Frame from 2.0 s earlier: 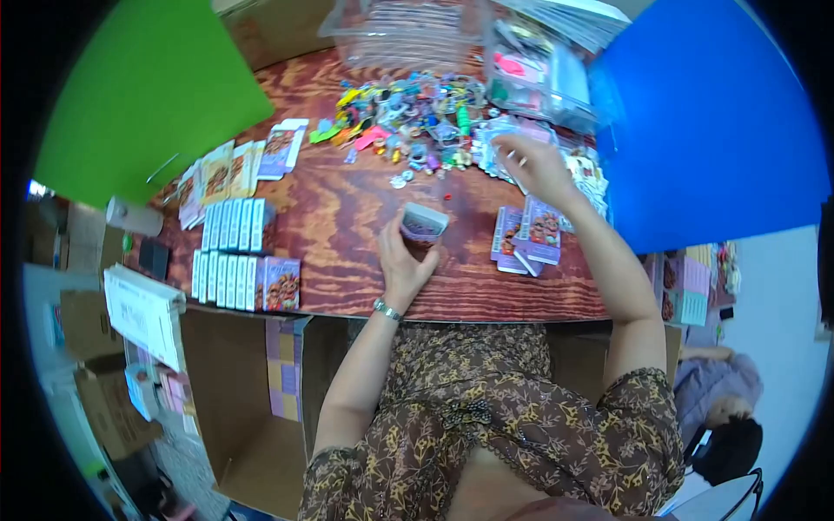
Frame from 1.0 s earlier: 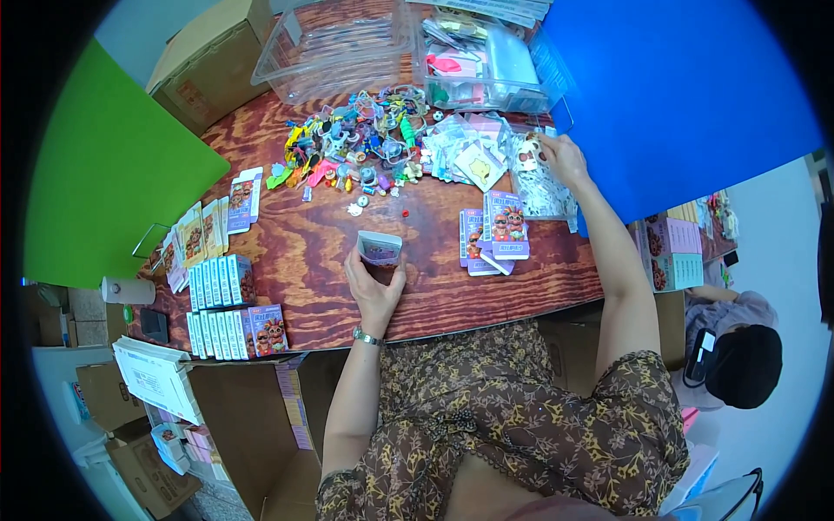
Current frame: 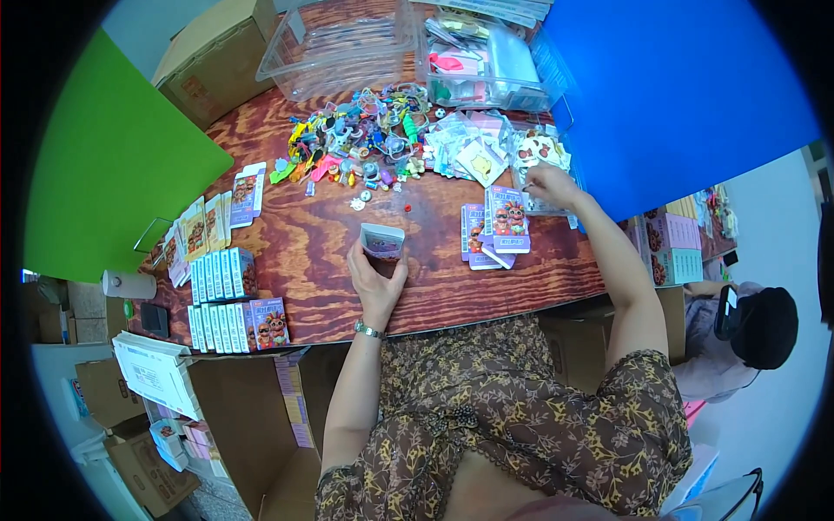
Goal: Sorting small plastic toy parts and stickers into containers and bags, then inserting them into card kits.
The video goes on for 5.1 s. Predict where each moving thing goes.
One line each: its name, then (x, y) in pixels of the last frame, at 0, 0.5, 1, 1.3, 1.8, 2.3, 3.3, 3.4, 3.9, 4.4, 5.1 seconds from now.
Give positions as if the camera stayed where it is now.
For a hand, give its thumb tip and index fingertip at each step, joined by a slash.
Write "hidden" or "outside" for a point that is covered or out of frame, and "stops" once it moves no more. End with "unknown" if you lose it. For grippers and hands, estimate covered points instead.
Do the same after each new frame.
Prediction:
white cartoon sticker: hidden hidden hidden (549, 191) (503, 170) (378, 241) hidden hidden hidden hidden hidden
left hand: (403, 255)/(364, 236) (402, 256)/(364, 236) (401, 256)/(364, 236) (402, 255)/(365, 236) (402, 258)/(364, 234) (406, 256)/(364, 233) (407, 261)/(381, 241) (407, 260)/(376, 240) (410, 261)/(367, 242) (409, 258)/(362, 236) (407, 258)/(371, 231)
right hand: (530, 192)/(530, 183) (537, 160)/(531, 155) (550, 201)/(545, 193) (548, 203)/(543, 194) (503, 169)/(505, 163) (395, 242)/(380, 226) (402, 238)/(391, 223) (402, 238)/(391, 225) (404, 245)/(396, 239) (394, 245)/(386, 235) (405, 249)/(390, 235)

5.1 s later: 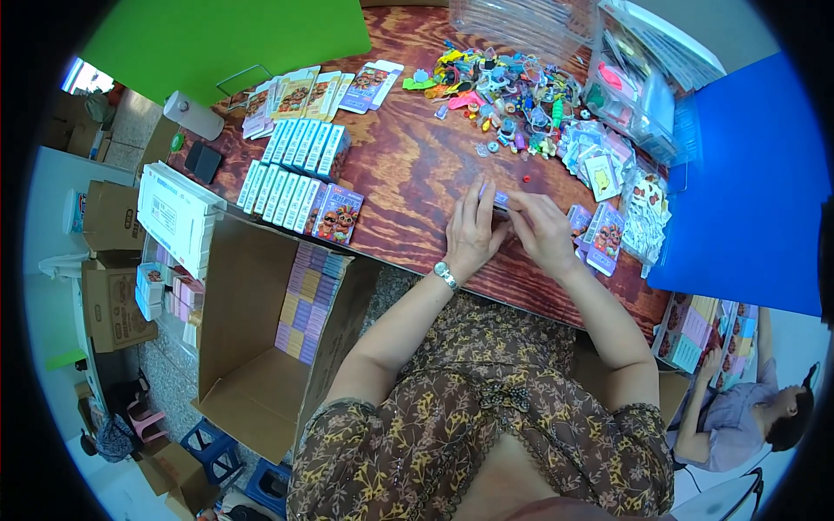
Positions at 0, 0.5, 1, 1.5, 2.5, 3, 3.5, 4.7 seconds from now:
purple printed card box: (502, 206) (507, 203) (505, 203) (507, 204) (501, 206) (359, 210) hidden (336, 216)
purple printed card box: (606, 237) (606, 237) (606, 237) (606, 237) (606, 237) (606, 237) (603, 242) (505, 208)
left hand: (502, 223)/(490, 181) (505, 222)/(492, 180) (504, 222)/(490, 179) (506, 219)/(485, 179) (498, 226)/(485, 173) (361, 218)/(384, 186) (359, 212)/(371, 181) (513, 232)/(495, 189)
right hand: (515, 214)/(511, 194) (520, 213)/(524, 189) (522, 214)/(522, 206) (515, 224)/(516, 215) (522, 231)/(520, 190) (602, 226)/(600, 183) (616, 251)/(589, 237) (596, 196)/(587, 157)

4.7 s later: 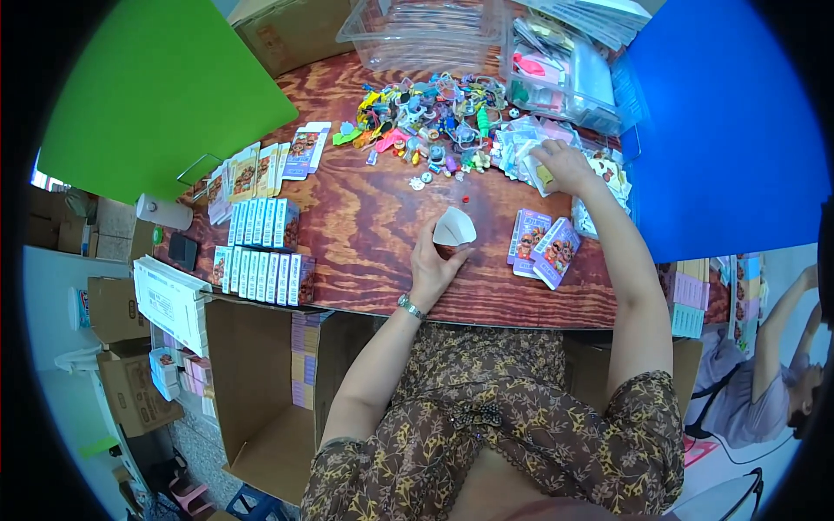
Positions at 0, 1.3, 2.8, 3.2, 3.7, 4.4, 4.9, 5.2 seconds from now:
purple printed card box: (452, 233) (449, 230) (440, 221) (439, 227) stops
yellow card in clear sleeve: (542, 172) (453, 223) hidden hidden hidden hidden hidden hidden
left hand: (470, 252)/(440, 217) (464, 245)/(433, 213) (459, 236)/(422, 206) (458, 241)/(411, 212) stops
right hand: (552, 190)/(533, 154) (469, 229)/(458, 219) (461, 216)/(473, 209) (468, 167)/(472, 159) (470, 168)/(470, 153) (472, 175)/(472, 162) (475, 183)/(471, 169) (475, 185)/(474, 169)

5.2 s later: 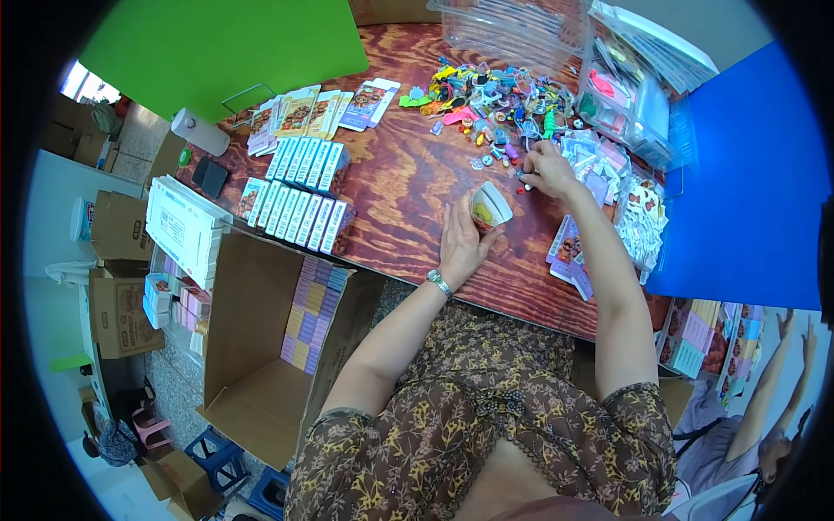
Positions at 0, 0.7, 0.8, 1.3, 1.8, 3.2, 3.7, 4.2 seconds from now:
purple printed card box: (489, 208) (487, 210) (487, 209) (489, 209) (488, 210) (468, 214) stops
right hand: (524, 181)/(527, 167) (521, 185)/(524, 167) (522, 185)/(523, 167) (522, 186)/(528, 172) (528, 189)/(527, 172) (629, 198)/(639, 198) (649, 203)/(652, 206) (610, 241)/(614, 226)

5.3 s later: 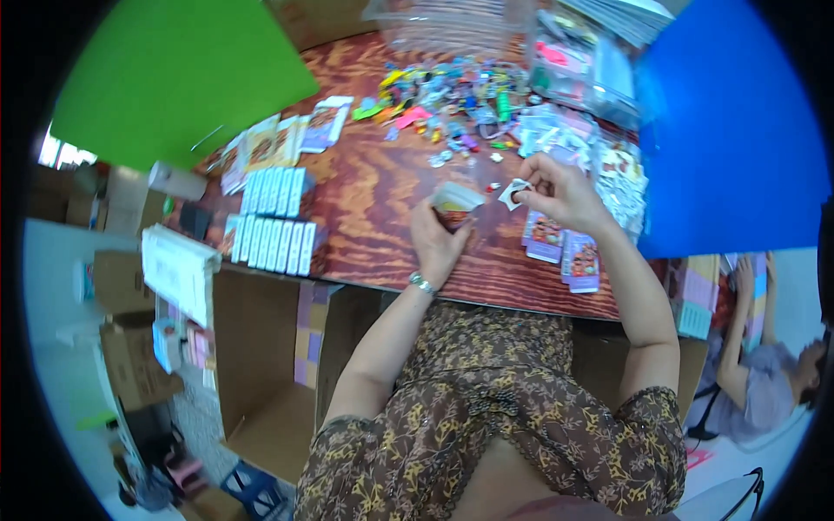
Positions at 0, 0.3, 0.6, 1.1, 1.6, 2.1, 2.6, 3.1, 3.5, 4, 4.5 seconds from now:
purple printed card box: (455, 207) (449, 212) (450, 208) (449, 208) (452, 219) (451, 222) (445, 226) (443, 228) (451, 225) (445, 226) (334, 250)
white cartoon sticker: (515, 194) (447, 205) hidden hidden hidden hidden hidden hidden hidden hidden hidden
left hand: (471, 220)/(436, 197) (468, 224)/(431, 196) (468, 223)/(415, 190) (467, 225)/(422, 194) (440, 240)/(441, 224) (439, 238)/(438, 223) (439, 238)/(430, 222) (440, 239)/(434, 218) (441, 238)/(441, 223) (448, 237)/(442, 224) (341, 250)/(343, 225)
right hand: (519, 196)/(523, 180) (461, 206)/(454, 192) (479, 218)/(475, 203) (467, 223)/(464, 202) (473, 226)/(462, 215) (468, 217)/(462, 208) (462, 228)/(457, 219) (464, 234)/(453, 229) (477, 225)/(468, 214) (470, 235)/(461, 223) (543, 213)/(534, 182)

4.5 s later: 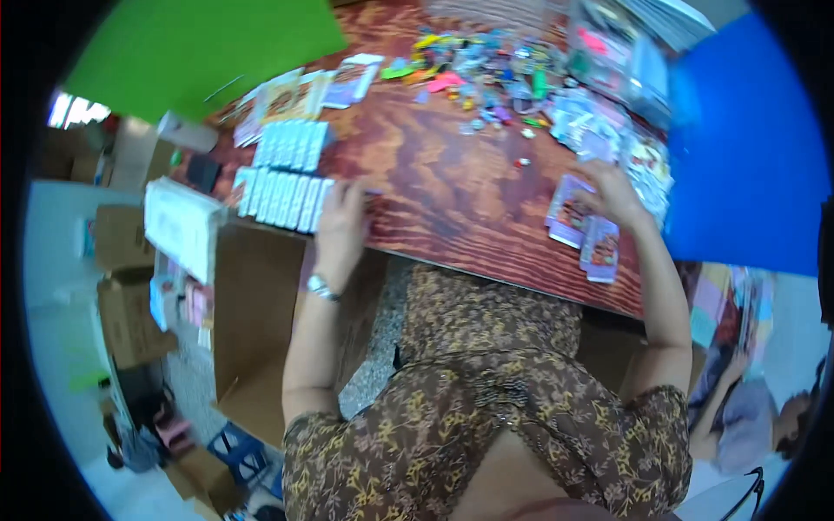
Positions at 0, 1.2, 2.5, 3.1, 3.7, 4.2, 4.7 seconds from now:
purple printed card box: (572, 208) (511, 199) (488, 188) (480, 182) (478, 180) (490, 185) (499, 186)
lilac card in clear sleeve: hidden (597, 154) (493, 183) hidden hidden hidden hidden
small purple plastic toy: (507, 116) (507, 116) (507, 116) (507, 116) (508, 116) (495, 173) (482, 184)
left hand: (364, 207)/(369, 181) (509, 219)/(491, 175) (495, 210)/(468, 167) (497, 206)/(464, 167) (498, 205)/(466, 164) (502, 203)/(476, 163) (500, 205)/(466, 167)
right hand: (575, 198)/(570, 167) (592, 161)/(596, 126) (509, 183)/(503, 169) (493, 128)/(487, 110) (501, 125)/(501, 115) (503, 175)/(501, 161) (640, 152)/(643, 144)

